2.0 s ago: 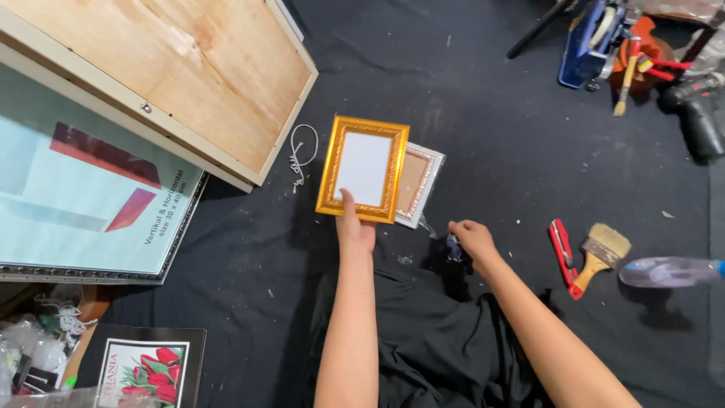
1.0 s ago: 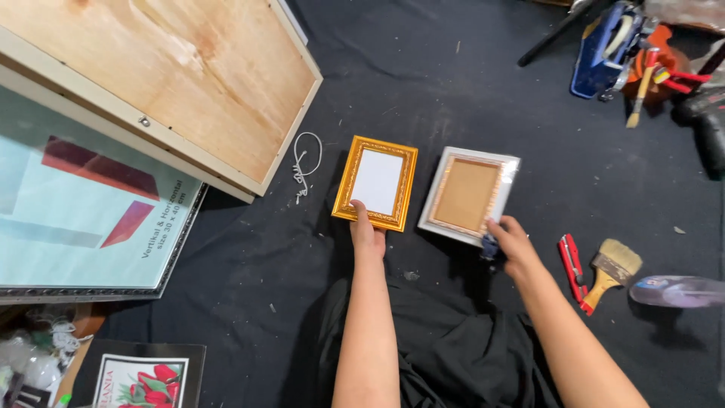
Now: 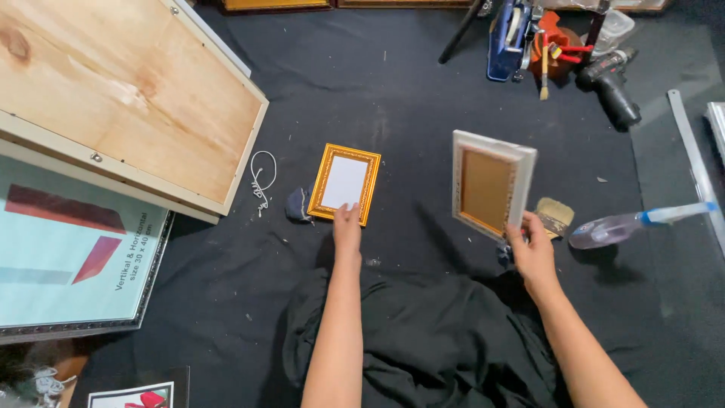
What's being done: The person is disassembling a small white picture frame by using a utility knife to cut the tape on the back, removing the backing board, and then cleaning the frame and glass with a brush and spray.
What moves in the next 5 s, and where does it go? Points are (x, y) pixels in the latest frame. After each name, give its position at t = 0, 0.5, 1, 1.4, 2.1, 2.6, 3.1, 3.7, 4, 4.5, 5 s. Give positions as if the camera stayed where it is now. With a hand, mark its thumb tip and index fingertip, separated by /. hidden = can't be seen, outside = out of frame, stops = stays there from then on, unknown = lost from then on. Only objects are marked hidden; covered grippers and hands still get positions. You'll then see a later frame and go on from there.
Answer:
small white picture frame: (489, 188) (448, 209) (447, 192) (447, 196) (451, 208) (449, 208) (445, 205) (440, 205) (441, 216) (452, 203) (445, 201)
frayed dark blue rag: (505, 254) (500, 249) (494, 244) (493, 253) (487, 265) (483, 263) (484, 260) (481, 259) (484, 259) (488, 260) (482, 265)
left hand: (357, 200)/(345, 204) (401, 227)/(403, 222) (406, 232)/(405, 218) (406, 233)/(404, 219) (411, 241)/(408, 223) (412, 244)/(410, 225) (405, 242)/(404, 225) (403, 239)/(403, 226) (401, 238)/(402, 229) (428, 248)/(412, 232) (411, 236)/(414, 229)
right hand: (506, 223)/(511, 213) (485, 231)/(469, 225) (488, 230)/(499, 225) (502, 225)/(503, 225) (482, 236)/(489, 244) (488, 237)/(488, 239) (485, 236)/(484, 235) (484, 236)/(488, 230) (473, 251)/(471, 226) (495, 225)/(498, 222) (483, 227)/(476, 224)

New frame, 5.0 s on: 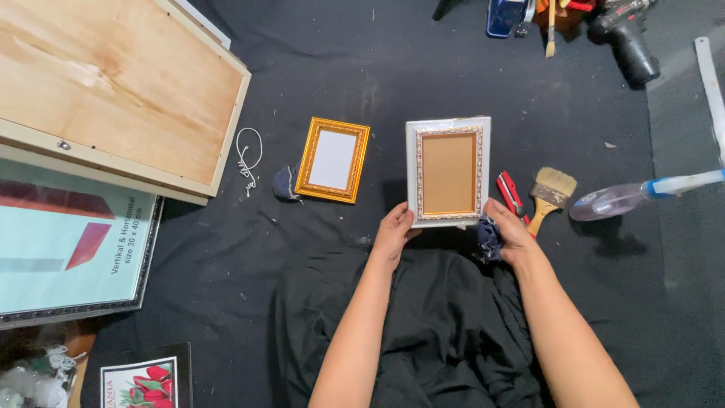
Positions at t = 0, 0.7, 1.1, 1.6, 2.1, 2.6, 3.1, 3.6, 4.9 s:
small white picture frame: (447, 172) (438, 166) (443, 165) (444, 162) (472, 180) (477, 200) (453, 197) (441, 175) (434, 174)
frayed dark blue rag: (488, 239) (486, 246) (486, 245) (487, 244) (508, 231) (522, 222) (503, 230) (467, 242) (479, 229)
left hand: (412, 210)/(416, 203) (396, 203)/(401, 196) (408, 211)/(407, 194) (409, 214)/(406, 196) (422, 224)/(421, 204) (418, 226)/(419, 208) (400, 210)/(382, 188) (402, 208)/(398, 197) (397, 210)/(394, 199)
right hand: (489, 199)/(483, 195) (476, 220)/(479, 195) (476, 220)/(480, 193) (475, 220)/(480, 194) (509, 191)/(515, 181) (541, 184)/(541, 186) (508, 198)/(504, 190) (471, 229)/(456, 216) (495, 216)/(489, 195)

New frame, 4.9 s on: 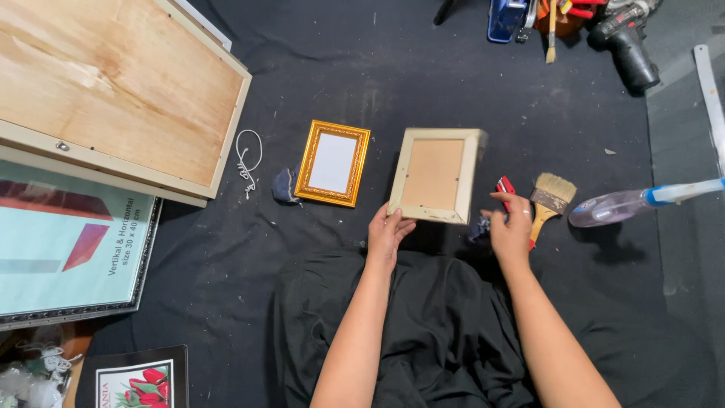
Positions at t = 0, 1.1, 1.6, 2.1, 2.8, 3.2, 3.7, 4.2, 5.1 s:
small white picture frame: (435, 175) (470, 182) (443, 181) (469, 152) (442, 184) (430, 190) (436, 196) (440, 198) (431, 194)
frayed dark blue rag: (480, 229) (491, 243) (486, 255) (499, 223) (527, 224) (540, 224) (539, 212) (474, 210) (514, 173)
left hand: (399, 210)/(395, 199) (417, 213)/(415, 207) (393, 203)/(401, 201) (393, 199)/(405, 198) (405, 213)/(401, 202) (397, 214)/(392, 207) stops
right hand: (496, 216)/(490, 195) (491, 201)/(486, 200) (461, 226)/(460, 213) (499, 200)/(503, 187) (478, 221)/(478, 199) (565, 199)/(584, 191) (554, 202)/(565, 198) (486, 204)/(487, 195) (538, 218)/(572, 220)

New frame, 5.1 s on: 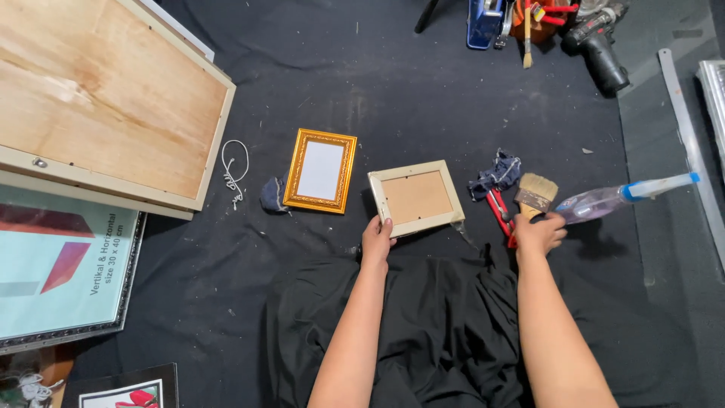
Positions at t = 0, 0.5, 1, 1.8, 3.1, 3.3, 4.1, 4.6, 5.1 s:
small white picture frame: (416, 197) (415, 196) (415, 194) (420, 191) (418, 195) (413, 183) (410, 188) (446, 189) (449, 190)
wide paintbrush with red-tipped wooden handle: (532, 202) (524, 181) (483, 189) (500, 199) stops
scrap of clear tape: (463, 233) (461, 232) (455, 232) hidden hidden hidden (432, 250) (396, 210) hidden
left hand: (389, 218)/(382, 214) (387, 215)/(381, 212) (385, 216)/(378, 210) (389, 216)/(384, 211) (383, 208)/(378, 207) (392, 202)/(372, 192) (424, 235)/(412, 199) (411, 224)/(416, 215) (413, 227)/(420, 211)
right hand: (518, 216)/(549, 215) (521, 203)/(538, 197) (492, 199)/(496, 195) (457, 216)/(469, 214) (464, 213)/(469, 213) (461, 206)/(462, 210) (429, 225)/(426, 232) (438, 235)/(433, 202) (435, 215)/(435, 208)

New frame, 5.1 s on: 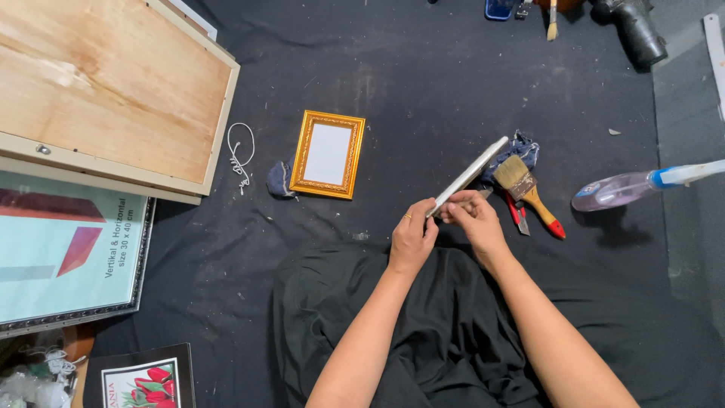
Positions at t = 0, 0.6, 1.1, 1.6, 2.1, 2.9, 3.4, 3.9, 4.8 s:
small white picture frame: (467, 178) (471, 174) (442, 185) (428, 184) (428, 185) (445, 184) stops
red utility knife: (517, 211) (517, 211) (500, 203) (477, 219) (487, 196) (474, 204) (468, 217) (429, 222) (419, 227)
scrap of clear tape: hidden hidden (393, 176) (371, 189) (372, 195) (387, 193) stops
left hand: (427, 217)/(435, 202) (433, 217)/(444, 204) (407, 205)/(406, 190) (385, 204)/(382, 198) (382, 206)/(381, 201) (422, 214)/(404, 204) (396, 207)/(397, 204) stops
right hand: (450, 204)/(451, 197) (455, 199)/(460, 191) (491, 211)/(509, 199) (487, 214)/(474, 196) (496, 203)/(502, 191) (477, 193)/(475, 191) (465, 199)/(462, 208) (436, 230)/(433, 231) (424, 235)/(421, 237)

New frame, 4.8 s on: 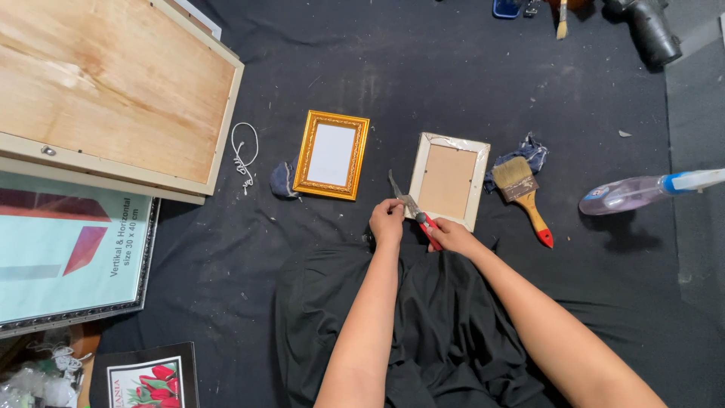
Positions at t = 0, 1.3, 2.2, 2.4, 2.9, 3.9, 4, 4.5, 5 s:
red utility knife: (424, 222) (430, 219) (425, 226) (427, 228) (422, 231) (517, 211) (517, 211) (517, 211) (491, 192)
scrap of clear tape: (395, 186) (395, 188) (404, 198) (404, 195) (404, 198) hidden hidden (547, 172) (577, 161)
left hand: (399, 207)/(402, 203) (398, 211)/(398, 207) (400, 210)/(405, 209) (398, 209)/(403, 209) (399, 206)/(403, 206) (421, 197)/(425, 189) (435, 201)/(442, 195) (400, 202)/(402, 199) (420, 210)/(399, 207)
right hand: (428, 231)/(426, 233) (434, 225)/(432, 228) (432, 234)/(428, 238) (435, 234)/(430, 239) (432, 237)/(429, 242) (475, 190)/(477, 182) (462, 191)/(454, 190) (547, 183)/(558, 180) (491, 208)/(508, 199)

